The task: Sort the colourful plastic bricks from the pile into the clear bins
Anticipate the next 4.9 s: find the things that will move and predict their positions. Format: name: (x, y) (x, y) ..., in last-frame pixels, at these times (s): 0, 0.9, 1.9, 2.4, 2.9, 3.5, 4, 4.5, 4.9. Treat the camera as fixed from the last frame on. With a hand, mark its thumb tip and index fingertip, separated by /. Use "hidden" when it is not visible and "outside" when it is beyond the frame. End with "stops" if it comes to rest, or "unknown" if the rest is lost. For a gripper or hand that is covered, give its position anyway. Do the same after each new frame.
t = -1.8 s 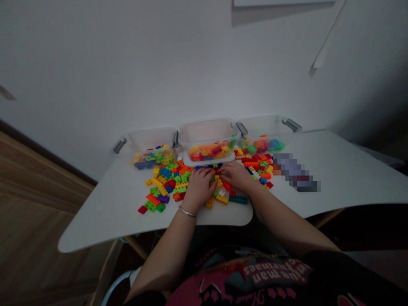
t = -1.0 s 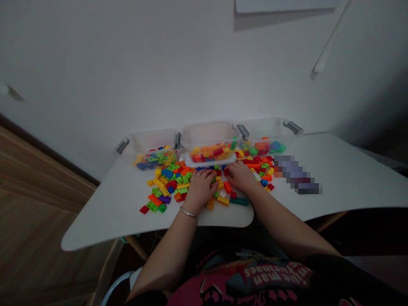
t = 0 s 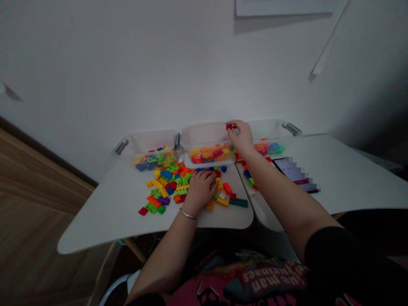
small blue brick: (224, 169) (224, 169) (226, 171) (243, 144) (225, 130) hidden hidden hidden hidden
orange brick: (227, 188) (227, 188) (227, 188) (227, 188) (227, 188) (227, 188) (228, 188) (222, 174) (224, 175)
right hand: (230, 129)/(225, 126) (225, 165)/(221, 163) (225, 173)/(222, 169) (238, 146)/(240, 142) (226, 130)/(224, 129) (228, 144)/(225, 141) (221, 191)/(219, 177) (223, 172)/(222, 171) (228, 178)/(230, 178)

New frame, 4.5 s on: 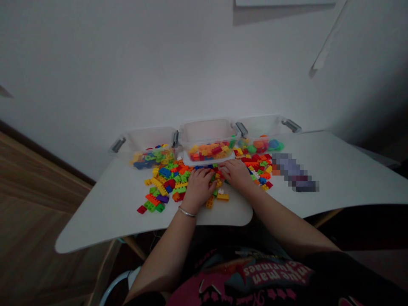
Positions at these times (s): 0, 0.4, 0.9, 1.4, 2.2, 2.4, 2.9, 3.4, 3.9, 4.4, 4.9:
rounded red brick: hidden hidden (232, 168) (241, 135) hidden hidden hidden hidden hidden hidden hidden
orange brick: (221, 172) (223, 173) (223, 173) (223, 173) (223, 173) (223, 173) (223, 172) (224, 171) (233, 145) (226, 122) hidden
right hand: (222, 170)/(220, 168) (227, 175)/(229, 175) (231, 170)/(228, 165) (240, 139)/(240, 131) (224, 133)/(223, 127) (231, 137)/(230, 132) (224, 172)/(225, 172) (223, 174)/(223, 170) (234, 149)/(238, 148) (228, 124)/(229, 126) (228, 131)/(225, 129)

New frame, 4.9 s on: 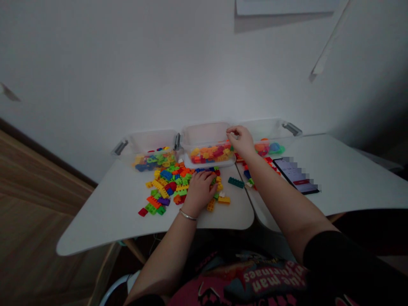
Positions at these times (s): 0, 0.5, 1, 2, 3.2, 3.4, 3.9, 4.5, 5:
long dark teal brick: (236, 183) (236, 183) (236, 181) (240, 136) (212, 142) stops
small red brick: (217, 173) (217, 173) (217, 173) (217, 173) (217, 173) (217, 173) (223, 174) (225, 176) (232, 151)
right hand: (229, 134)/(227, 133) (235, 167)/(234, 165) (234, 182)/(236, 178) (238, 144)/(240, 136) (224, 148)/(219, 147) (221, 171)/(212, 168) (224, 176)/(220, 173) (225, 179)/(223, 176) (231, 156)/(232, 149)

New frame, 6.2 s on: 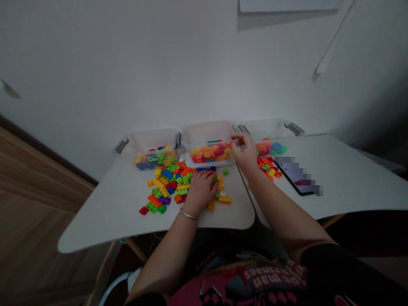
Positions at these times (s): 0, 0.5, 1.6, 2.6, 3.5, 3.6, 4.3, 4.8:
small green brick: (226, 172) (225, 174) (226, 175) (226, 127) hidden hidden hidden hidden
right hand: (231, 143)/(230, 139) (226, 176)/(222, 172) (225, 178)/(222, 173) (224, 136)/(221, 130) (246, 154)/(245, 150) (244, 161)/(245, 156) (242, 165)/(243, 163) (240, 165)/(239, 165)

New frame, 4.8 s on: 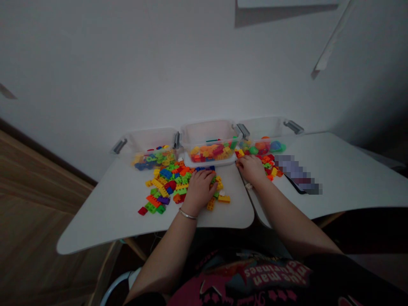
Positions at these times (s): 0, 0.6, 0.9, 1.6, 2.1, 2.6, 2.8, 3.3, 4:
flat orange brick: hidden (242, 152) (238, 130) (219, 141) hidden hidden hidden hidden hidden
small yellow brick: hidden hidden (218, 179) (218, 179) (218, 179) (218, 178) (221, 175) (223, 174) (238, 128)
right hand: (239, 164)/(238, 164) (242, 152)/(243, 151) (242, 131)/(244, 124) (224, 134)/(224, 134) (235, 151)/(233, 148) (219, 179)/(215, 176) (223, 175)/(220, 174) (222, 176)/(222, 173) (235, 132)/(238, 126)

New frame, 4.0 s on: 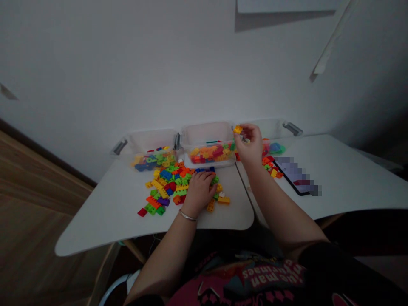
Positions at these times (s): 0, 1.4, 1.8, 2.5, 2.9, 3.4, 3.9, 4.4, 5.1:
lime green brick: (216, 180) (215, 179) (219, 175) (234, 148) (221, 134) hidden hidden hidden hidden
right hand: (235, 134)/(238, 127) (217, 178)/(213, 173) (220, 178)/(217, 172) (232, 151)/(236, 145) (219, 137)/(219, 131) (218, 138)/(217, 138) (239, 160)/(240, 152) (243, 166)/(245, 160) (242, 169)/(240, 165)

